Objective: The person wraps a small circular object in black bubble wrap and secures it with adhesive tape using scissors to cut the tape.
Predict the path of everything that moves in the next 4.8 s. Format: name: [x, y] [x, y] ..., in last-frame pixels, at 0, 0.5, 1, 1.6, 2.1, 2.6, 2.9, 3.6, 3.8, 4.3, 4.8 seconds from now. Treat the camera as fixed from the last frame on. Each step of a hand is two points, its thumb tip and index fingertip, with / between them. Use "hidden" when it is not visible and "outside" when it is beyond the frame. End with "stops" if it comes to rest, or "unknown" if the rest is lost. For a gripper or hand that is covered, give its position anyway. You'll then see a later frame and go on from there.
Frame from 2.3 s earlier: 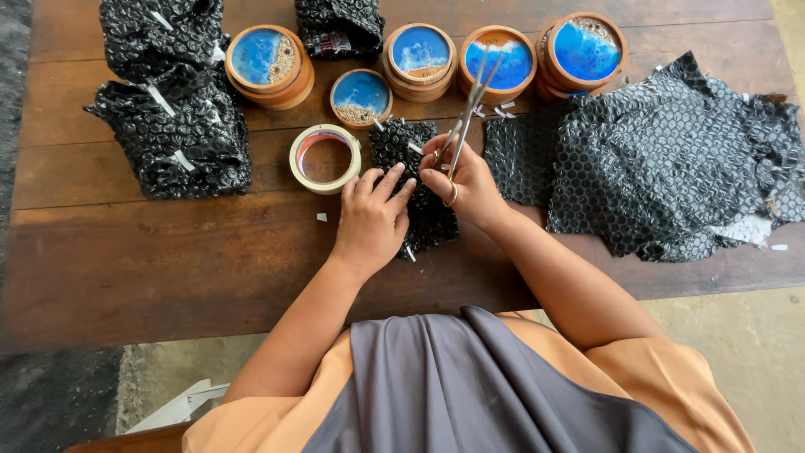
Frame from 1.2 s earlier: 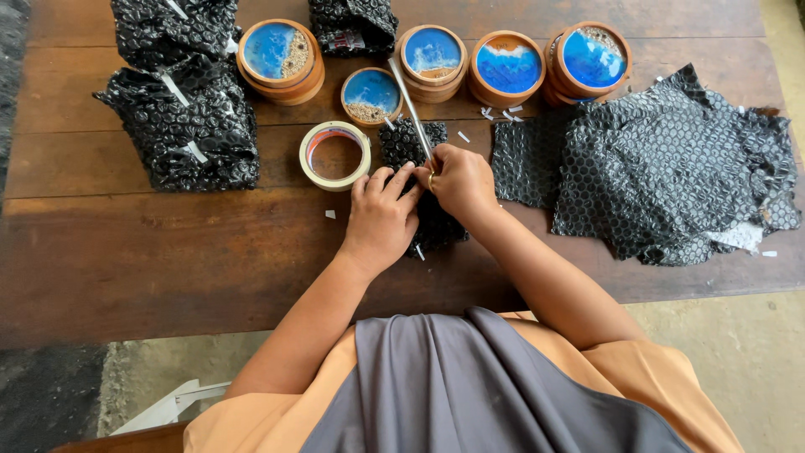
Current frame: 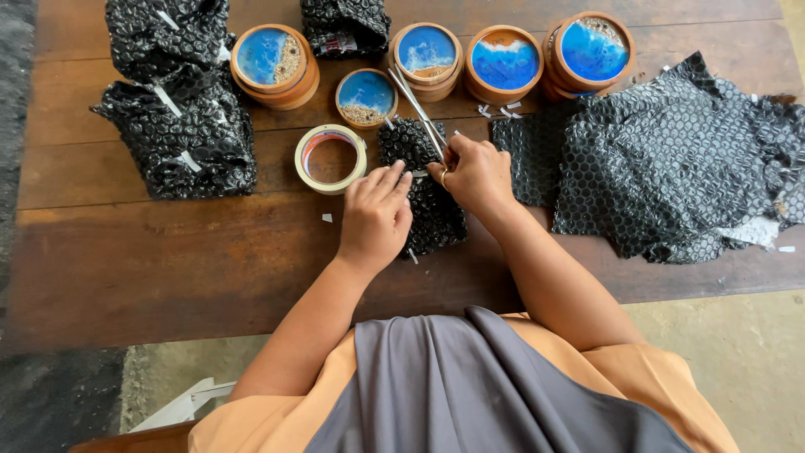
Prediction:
metal scissors with gold handles: [423, 120] [419, 123] [446, 133] [431, 160] [493, 93] [477, 99] [448, 127] [423, 153] [416, 164] [402, 196] [445, 164]
roll of cream adhesive tape: [331, 159] [332, 150] [390, 148] [388, 151] [369, 151] [371, 150] [377, 155] [385, 157] [385, 159] [382, 165] [396, 126]
left hand: [403, 199]/[413, 175] [365, 175]/[354, 167] [409, 187]/[398, 178] [406, 186]/[400, 176] [390, 182]/[381, 171] [393, 183]/[383, 173] [401, 187]/[392, 176] [411, 190]/[401, 179] [412, 193]/[400, 178] [413, 190]/[401, 154] [403, 126]/[410, 113]
right hand: [431, 170]/[451, 165] [433, 167]/[450, 158] [429, 160]/[432, 150] [428, 168]/[433, 162] [479, 132]/[475, 126] [492, 142]/[490, 116] [439, 151]/[443, 142] [423, 167]/[430, 159] [420, 171]/[425, 162] [414, 176]/[417, 174] [425, 164]/[447, 108]

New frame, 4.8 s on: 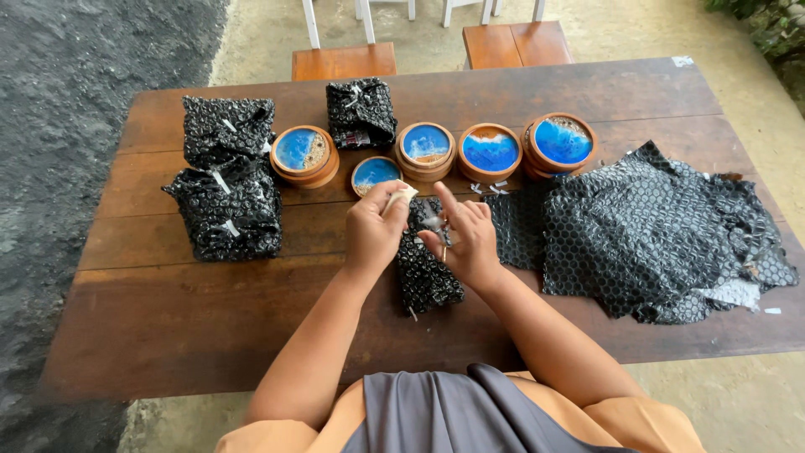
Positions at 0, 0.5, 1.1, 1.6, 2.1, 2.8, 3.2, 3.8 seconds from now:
metal scissors with gold handles: [438, 229] [412, 212] [412, 212] [410, 213] [418, 217] [417, 205] [413, 214] [416, 215]
roll of cream adhesive tape: [398, 199] [373, 198] [373, 202] [372, 201] [373, 201] [328, 223] stops
left hand: [404, 200]/[410, 190] [371, 197]/[375, 192] [379, 202]/[383, 197] [381, 202]/[384, 197] [380, 202]/[383, 198] [369, 218]/[353, 200] [340, 194]/[351, 179] [382, 203]/[381, 207]
right hand: [422, 229]/[438, 186] [421, 248]/[430, 207] [426, 247]/[438, 220] [423, 248]/[441, 227] [430, 244]/[453, 239] [431, 239]/[449, 217] [437, 238]/[450, 214] [445, 236]/[455, 215]

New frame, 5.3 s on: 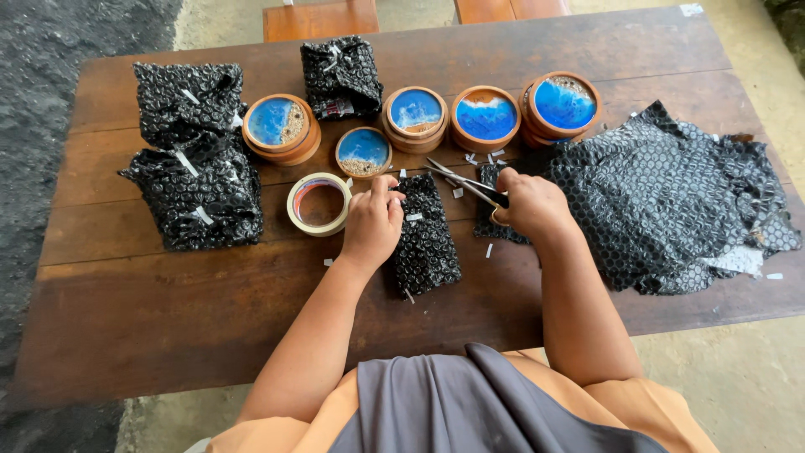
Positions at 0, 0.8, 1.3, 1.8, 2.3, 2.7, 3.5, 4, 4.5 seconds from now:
metal scissors with gold handles: [470, 185] [491, 210] stops
left hand: [395, 202]/[396, 186] [411, 199]/[422, 192] [384, 194]/[375, 194] [399, 202]/[381, 196] [412, 195]/[384, 167] [418, 187]/[410, 180] [423, 195]/[417, 179] [412, 203]/[409, 197] [410, 204]/[410, 173]
right hand: [496, 214]/[504, 192] [428, 193]/[427, 180] [436, 189]/[437, 167] [428, 202]/[443, 153] [430, 184]/[454, 139] [430, 185]/[450, 137] [421, 192]/[436, 147] [429, 199]/[432, 166] [442, 183]/[454, 158]

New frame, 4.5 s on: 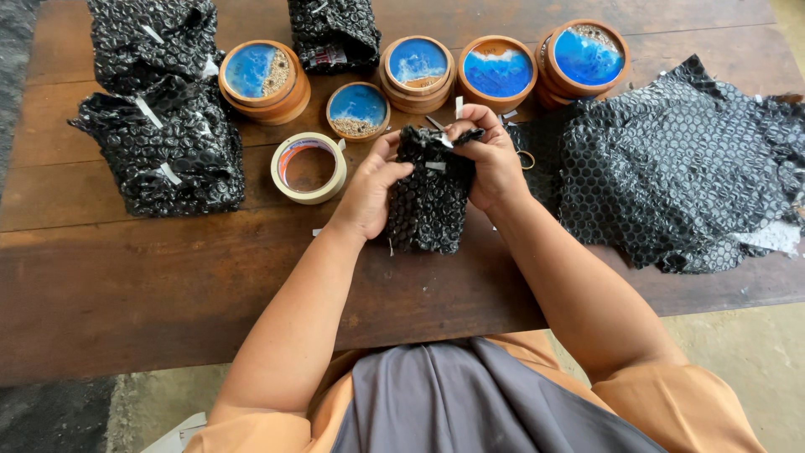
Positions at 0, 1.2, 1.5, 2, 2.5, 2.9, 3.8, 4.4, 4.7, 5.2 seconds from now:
small black bubble wrap package: [429, 191] [427, 200] [424, 194] [424, 191] [418, 185] [419, 187] [426, 189] [426, 171] [441, 159] [449, 133]
left hand: [410, 168]/[410, 133] [422, 156]/[418, 150] [420, 150]/[412, 144] [416, 155]/[403, 147] [408, 145]/[394, 141] [409, 146]/[395, 144] [410, 149]/[395, 146] [372, 128]/[376, 133] [397, 146]/[393, 140] [418, 156]/[408, 123]
right hand: [447, 146]/[461, 116] [439, 163]/[439, 132] [451, 152]/[438, 109] [424, 161]/[435, 101] [430, 151]/[433, 157] [428, 159]/[430, 164] [438, 164]/[453, 151] [439, 166]/[439, 129] [497, 99]/[443, 110] [447, 149]/[443, 138]

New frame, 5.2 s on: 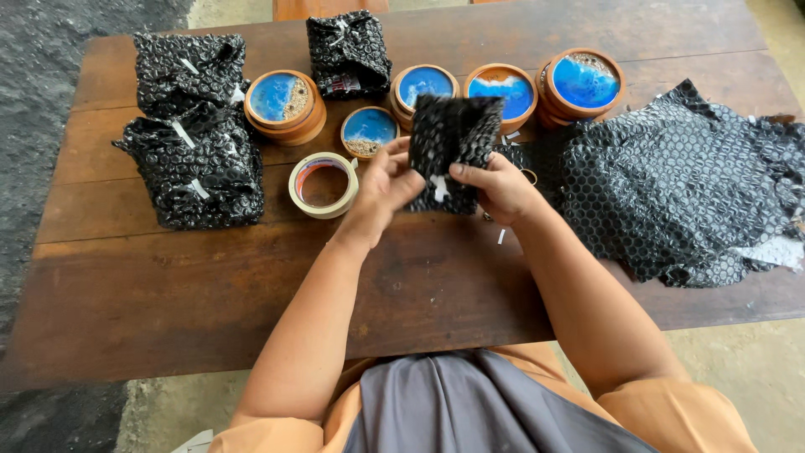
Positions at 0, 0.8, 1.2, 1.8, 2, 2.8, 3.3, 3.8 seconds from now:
small black bubble wrap package: [453, 152] [429, 190] [430, 193] [430, 196] [435, 194] [433, 201] [430, 201] [436, 194]
left hand: [424, 174]/[415, 143] [409, 159]/[413, 161] [432, 175]/[420, 167] [433, 183]/[415, 164] [444, 194]/[422, 161] [440, 189]/[434, 162] [428, 195]/[429, 195] [415, 190]/[424, 186]
right hand: [452, 167]/[448, 158] [431, 166]/[434, 172] [430, 170]/[435, 173] [429, 179]/[434, 165] [435, 177]/[441, 167] [434, 181]/[435, 176] [441, 177]/[439, 182] [436, 185]/[438, 168]

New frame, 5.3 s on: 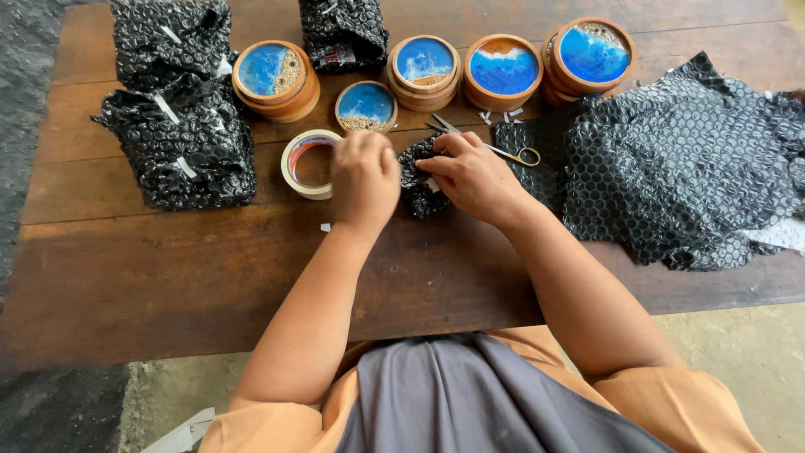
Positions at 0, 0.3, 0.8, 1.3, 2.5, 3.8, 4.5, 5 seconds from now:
metal scissors with gold handles: [493, 148] [493, 148] [493, 148] [480, 147] [452, 141] [448, 145] [459, 107] [425, 114]
roll of cream adhesive tape: [312, 164] [315, 160] [393, 136] [396, 141] [387, 137] [393, 140] [395, 139] [400, 138]
small black bubble wrap package: [425, 177] [419, 176] [433, 192] [439, 177] [439, 177] [439, 177] [439, 177] [433, 182]
left hand: [387, 152]/[387, 152] [356, 167]/[339, 161] [429, 159]/[409, 154] [425, 159]/[406, 156] [403, 148]/[402, 154] stops
right hand: [434, 175]/[425, 167] [433, 175]/[423, 167] [433, 178]/[432, 175] [512, 181]/[516, 152] [484, 200]/[491, 152] [478, 189]/[486, 158] [454, 158]/[483, 138] [434, 160]/[460, 142]

